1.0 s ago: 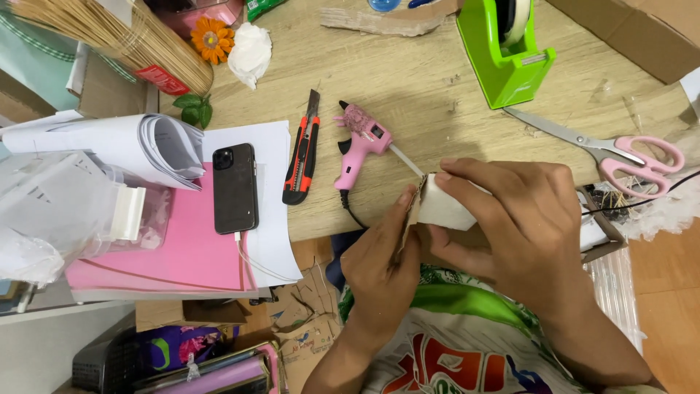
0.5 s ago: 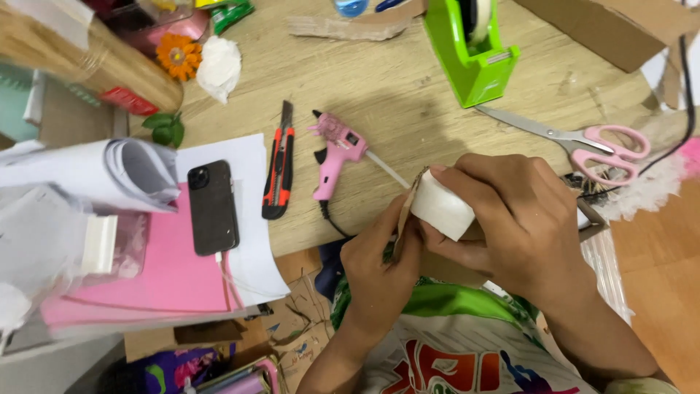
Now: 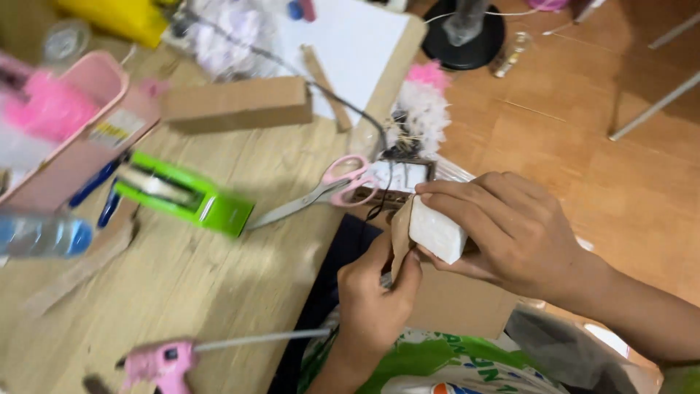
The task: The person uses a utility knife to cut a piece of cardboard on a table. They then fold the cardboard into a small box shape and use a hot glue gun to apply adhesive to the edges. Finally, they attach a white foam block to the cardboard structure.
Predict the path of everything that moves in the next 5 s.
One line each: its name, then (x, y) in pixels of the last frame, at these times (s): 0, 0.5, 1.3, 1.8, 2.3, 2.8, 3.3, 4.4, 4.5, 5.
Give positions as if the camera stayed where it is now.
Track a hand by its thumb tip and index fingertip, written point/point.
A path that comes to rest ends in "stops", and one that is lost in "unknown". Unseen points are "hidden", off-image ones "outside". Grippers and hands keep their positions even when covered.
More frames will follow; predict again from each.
folded brown cardboard piece: (443, 293) (515, 258) (434, 301) (340, 390) outside outside (316, 374) (335, 365) stops
white foam block: (436, 230) (536, 202) (436, 238) (321, 333) (281, 359) (295, 353) (325, 335) (340, 317) stops
left hand: (411, 254)/(411, 241) (491, 225)/(499, 214) (376, 272)/(401, 221) (286, 321)/(289, 308) (245, 357)/(259, 369) (246, 355)/(254, 377) (282, 327)/(283, 350) (297, 314)/(288, 347) (292, 315)/(286, 348) (305, 319)/(292, 333)
right hand: (417, 251)/(429, 199) (509, 223)/(534, 169) (422, 253)/(421, 205) (325, 330)/(296, 314) (288, 342)/(250, 344) (297, 324)/(251, 342) (326, 305)/(285, 315) (349, 286)/(301, 300) (350, 281)/(299, 297) (332, 285)/(299, 294)

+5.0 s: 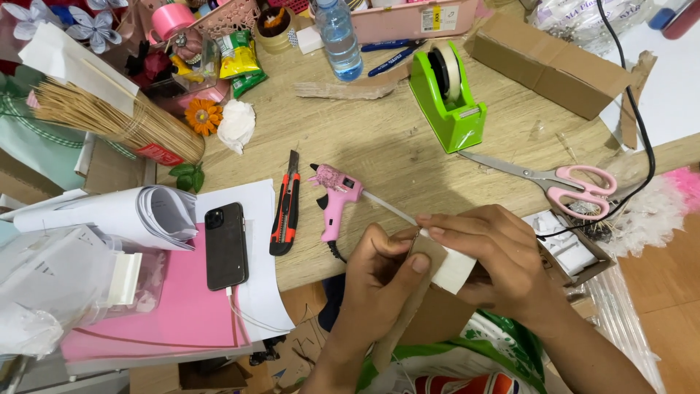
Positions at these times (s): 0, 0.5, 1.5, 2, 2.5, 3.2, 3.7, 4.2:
folded brown cardboard piece: (424, 306) (424, 305) (433, 306) (463, 304) (472, 304) (425, 297) (409, 310) (414, 247)
white foam block: (453, 269) (464, 281) (475, 287) (504, 286) (514, 285) (454, 258) (434, 261) (388, 240)
left hand: (422, 258)/(399, 263) (428, 265)/(410, 260) (430, 256)/(416, 264) (445, 252)/(427, 264) (447, 247)/(434, 263) (413, 252)/(398, 257) (415, 251)/(381, 261) (383, 255)/(363, 213)
right hand: (458, 246)/(436, 233) (454, 279)/(449, 244) (467, 283)/(461, 247) (480, 275)/(491, 245) (485, 272)/(500, 243) (432, 256)/(430, 219) (420, 256)/(411, 221) (411, 261)/(446, 218)

